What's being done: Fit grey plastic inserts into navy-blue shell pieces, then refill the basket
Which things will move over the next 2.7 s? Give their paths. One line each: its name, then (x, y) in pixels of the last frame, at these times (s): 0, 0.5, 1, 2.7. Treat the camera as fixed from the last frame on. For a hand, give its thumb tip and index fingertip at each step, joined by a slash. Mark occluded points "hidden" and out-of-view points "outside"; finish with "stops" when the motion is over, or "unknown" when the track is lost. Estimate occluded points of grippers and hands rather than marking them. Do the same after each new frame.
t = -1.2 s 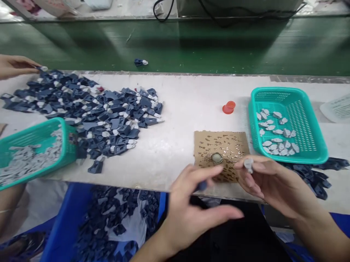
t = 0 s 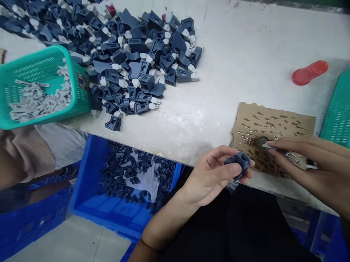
navy-blue shell piece: (238, 164) (252, 180) (262, 156) hidden
left hand: (245, 168)/(242, 162) (261, 191)/(255, 174) (279, 160)/(273, 150) (146, 174)/(143, 171)

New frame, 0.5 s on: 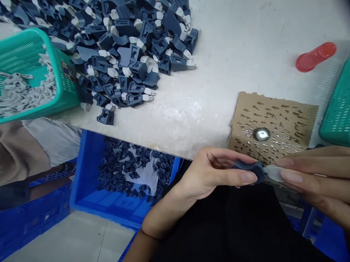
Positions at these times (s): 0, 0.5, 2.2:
navy-blue shell piece: (250, 172) (261, 147) hidden
left hand: (260, 182)/(254, 165) (280, 150)/(273, 141) (142, 169)/(139, 166)

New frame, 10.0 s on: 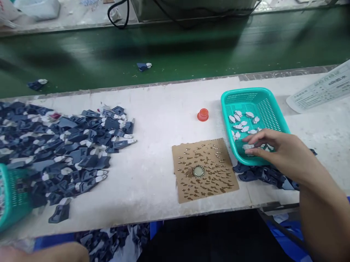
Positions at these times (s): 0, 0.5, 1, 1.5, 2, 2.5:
grey plastic insert: (248, 147) (246, 165) (222, 180) (199, 177) (192, 185) (183, 196)
navy-blue shell piece: hidden hidden outside (158, 213) (168, 211) (171, 203)
right hand: (244, 149)/(249, 147) (246, 165)/(240, 160) (221, 180)/(222, 169) (205, 174)/(201, 178) unknown

